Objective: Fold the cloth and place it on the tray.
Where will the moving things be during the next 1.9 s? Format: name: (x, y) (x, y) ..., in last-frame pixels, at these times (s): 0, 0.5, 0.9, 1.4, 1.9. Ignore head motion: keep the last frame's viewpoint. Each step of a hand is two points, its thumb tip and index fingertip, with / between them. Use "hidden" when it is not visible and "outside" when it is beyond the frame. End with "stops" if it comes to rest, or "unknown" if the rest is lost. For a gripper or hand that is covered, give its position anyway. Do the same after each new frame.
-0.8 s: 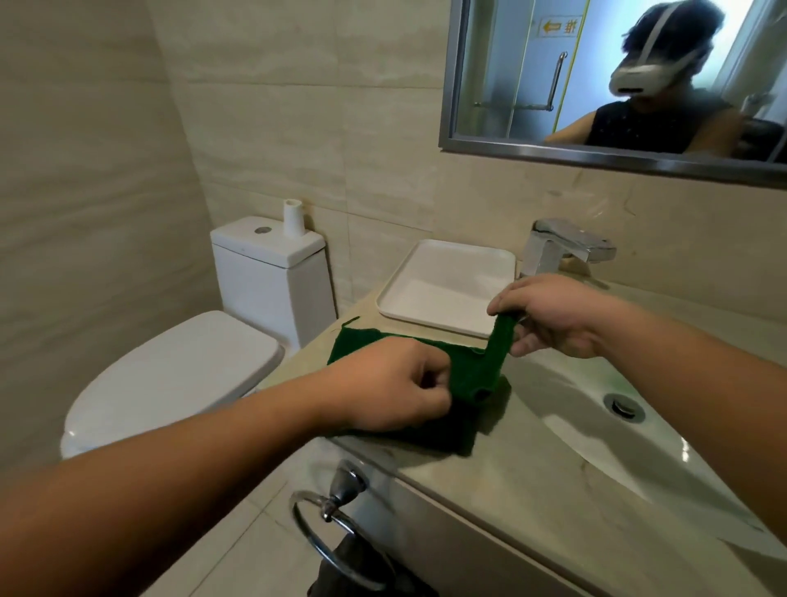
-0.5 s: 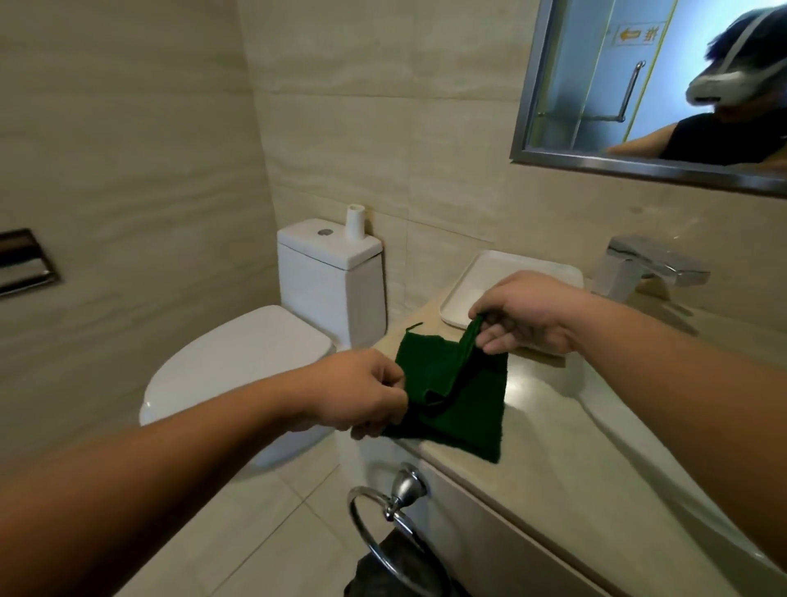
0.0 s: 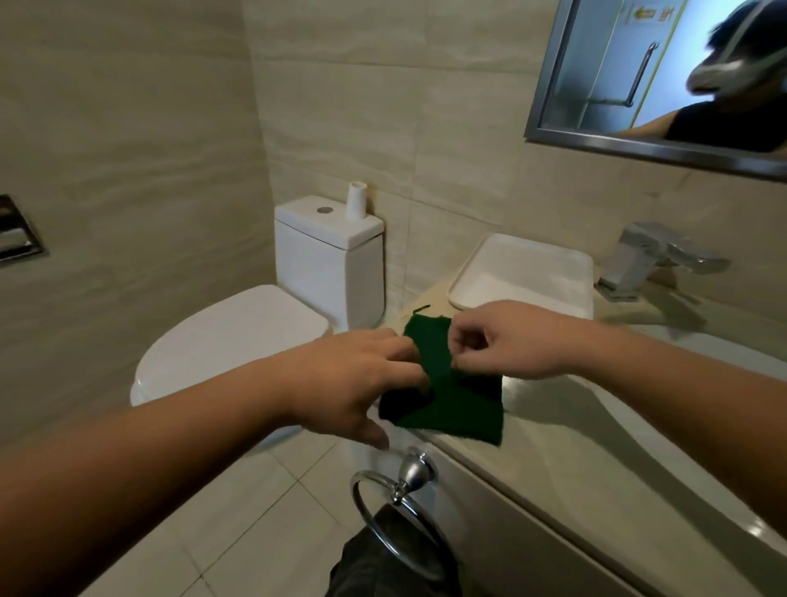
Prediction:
dark green cloth: (448, 386) (453, 384) (453, 358) (475, 354) (549, 259)
left hand: (390, 436)/(428, 380) (399, 397)/(400, 391) (421, 308)/(401, 307) (449, 346)/(461, 338) (516, 270)/(525, 265)
right hand: (452, 359)/(456, 354) (482, 473)/(477, 418) (515, 316)/(498, 307) (504, 351)/(493, 352) (569, 283)/(561, 276)

